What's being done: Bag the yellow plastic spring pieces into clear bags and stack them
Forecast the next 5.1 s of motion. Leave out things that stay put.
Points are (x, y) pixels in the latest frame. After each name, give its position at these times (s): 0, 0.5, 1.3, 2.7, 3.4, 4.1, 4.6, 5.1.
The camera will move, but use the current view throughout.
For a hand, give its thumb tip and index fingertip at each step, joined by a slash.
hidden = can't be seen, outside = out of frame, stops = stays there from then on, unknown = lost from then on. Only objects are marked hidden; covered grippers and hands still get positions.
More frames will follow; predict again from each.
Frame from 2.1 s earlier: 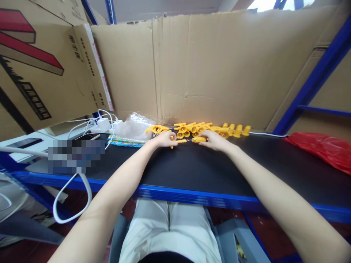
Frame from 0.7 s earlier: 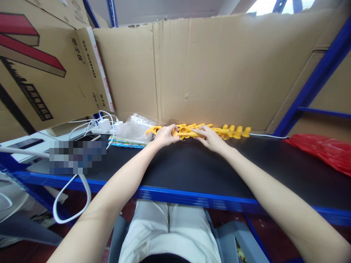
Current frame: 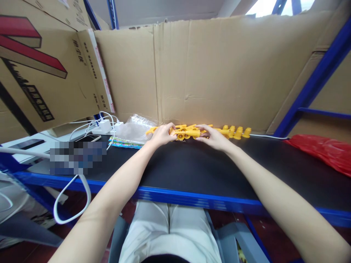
right hand: (198, 138)/(194, 127) (198, 133)/(195, 130) (199, 133)/(197, 130) (197, 133)/(197, 128) (198, 131)/(201, 137) (198, 137)/(198, 131) (200, 127)/(201, 141) (198, 133)/(196, 135)

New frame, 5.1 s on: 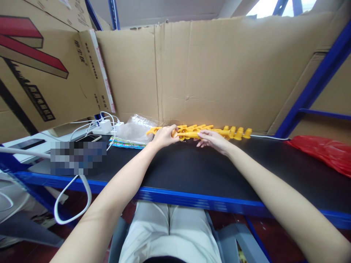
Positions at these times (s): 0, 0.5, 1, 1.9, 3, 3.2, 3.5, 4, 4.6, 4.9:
yellow T-handle with metal spiral: (179, 134) (179, 135) (180, 134) (218, 112) (211, 126) stops
yellow bell-shaped plastic sleeve: (193, 134) (194, 135) (194, 134) (227, 123) (218, 132) stops
left hand: (177, 137)/(178, 132) (178, 137)/(179, 132) (178, 136)/(179, 132) (177, 139)/(181, 126) (174, 145)/(177, 131) (174, 145)/(176, 131) unknown
right hand: (198, 134)/(196, 135) (198, 132)/(196, 136) (199, 131)/(196, 135) (223, 126)/(230, 122) (232, 127)/(232, 122) (243, 136)/(243, 131) (235, 142)/(236, 140) (234, 139)/(234, 140) (233, 138)/(235, 136) (235, 135)/(236, 133)

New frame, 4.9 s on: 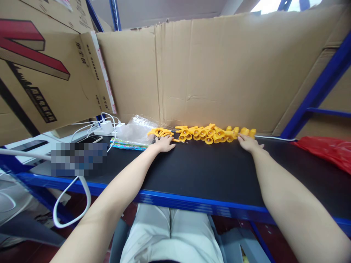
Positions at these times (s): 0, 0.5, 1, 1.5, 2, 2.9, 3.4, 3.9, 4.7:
yellow T-handle with metal spiral: (177, 140) (175, 145) (174, 135) (174, 134) (177, 135) stops
yellow bell-shaped plastic sleeve: hidden (250, 134) (227, 110) (195, 132) (191, 133) stops
left hand: (175, 145)/(174, 139) (170, 143)/(173, 143) (172, 136)/(172, 135) (170, 137)/(171, 134) (175, 136)/(175, 133) stops
right hand: (238, 136)/(240, 134) (246, 133)/(246, 131) (225, 117)/(231, 106) (202, 137)/(195, 131) (194, 137)/(190, 132) (195, 129)/(193, 134) (195, 126)/(194, 142) (193, 134)/(192, 134) (196, 137)/(194, 130)

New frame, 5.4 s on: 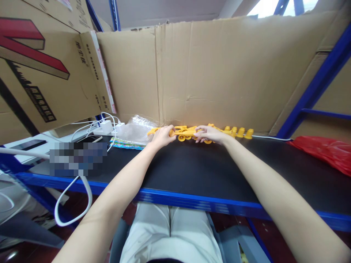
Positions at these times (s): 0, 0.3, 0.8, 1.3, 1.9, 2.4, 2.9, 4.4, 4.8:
yellow T-handle with metal spiral: (177, 133) (176, 133) (177, 131) (208, 109) (203, 124) (200, 127) (200, 127) (200, 127) hidden
yellow bell-shaped plastic sleeve: (190, 132) (190, 132) (191, 131) (221, 114) (215, 127) (210, 128) (210, 128) (210, 128) hidden
yellow T-handle with metal spiral: hidden hidden hidden hidden hidden hidden (155, 132) (172, 138) (174, 137)
yellow bell-shaped plastic sleeve: hidden hidden hidden hidden hidden hidden hidden (237, 121) (198, 126)
left hand: (175, 136)/(175, 131) (175, 136)/(175, 131) (176, 135)/(176, 128) (166, 137)/(167, 129) (166, 141)/(165, 135) (164, 140)/(164, 134) (164, 140)/(164, 140) (169, 142)/(170, 141) (171, 140)/(172, 139)
right hand: (194, 135)/(195, 133) (194, 135)/(195, 131) (195, 133)/(195, 130) (220, 119)/(224, 112) (215, 131)/(212, 125) (236, 127)/(233, 123) (231, 139)/(228, 136) (234, 124)/(240, 117) (202, 129)/(201, 122)

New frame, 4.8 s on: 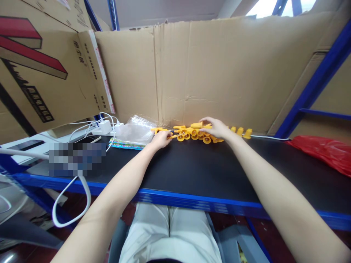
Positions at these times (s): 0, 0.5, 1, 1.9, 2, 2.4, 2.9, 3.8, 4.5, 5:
yellow bell-shaped plastic sleeve: (197, 126) (191, 132) stops
left hand: (170, 140)/(171, 139) (171, 139)/(173, 139) (177, 137)/(177, 136) (175, 136)/(173, 132) stops
right hand: (201, 129)/(200, 122) (195, 136)/(192, 130) (192, 137)/(189, 130) (192, 128)/(191, 131) (192, 133)/(191, 129) (192, 128)/(191, 134) (192, 131)/(191, 133) (192, 131)/(192, 139) (190, 134)/(189, 133) (192, 129)/(190, 136)

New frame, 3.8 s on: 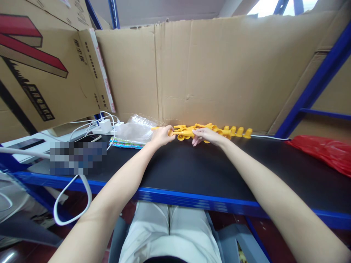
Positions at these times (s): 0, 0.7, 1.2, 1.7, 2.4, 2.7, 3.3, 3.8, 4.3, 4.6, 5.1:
yellow T-handle with metal spiral: (175, 133) (176, 132) (177, 132) (177, 131) (178, 130) (194, 111) (196, 125) stops
yellow bell-shaped plastic sleeve: (189, 131) (189, 131) (189, 131) (190, 130) (191, 130) (208, 116) (205, 127) stops
left hand: (174, 136)/(173, 131) (174, 135)/(173, 130) (175, 135)/(174, 130) (176, 134)/(175, 130) (178, 134)/(176, 125) (170, 134)/(171, 122) (162, 142)/(164, 137) (163, 142)/(165, 136) (164, 139)/(165, 137) (165, 137)/(165, 134) (164, 138)/(165, 137)
right hand: (192, 130)/(192, 138) (191, 134)/(190, 132) (192, 129)/(190, 136) (193, 127)/(190, 135) (194, 125)/(191, 131) (208, 116)/(210, 116) (204, 130)/(204, 125) (203, 130)/(205, 123) (203, 130)/(205, 124) (203, 130)/(205, 122) (228, 120)/(228, 116)

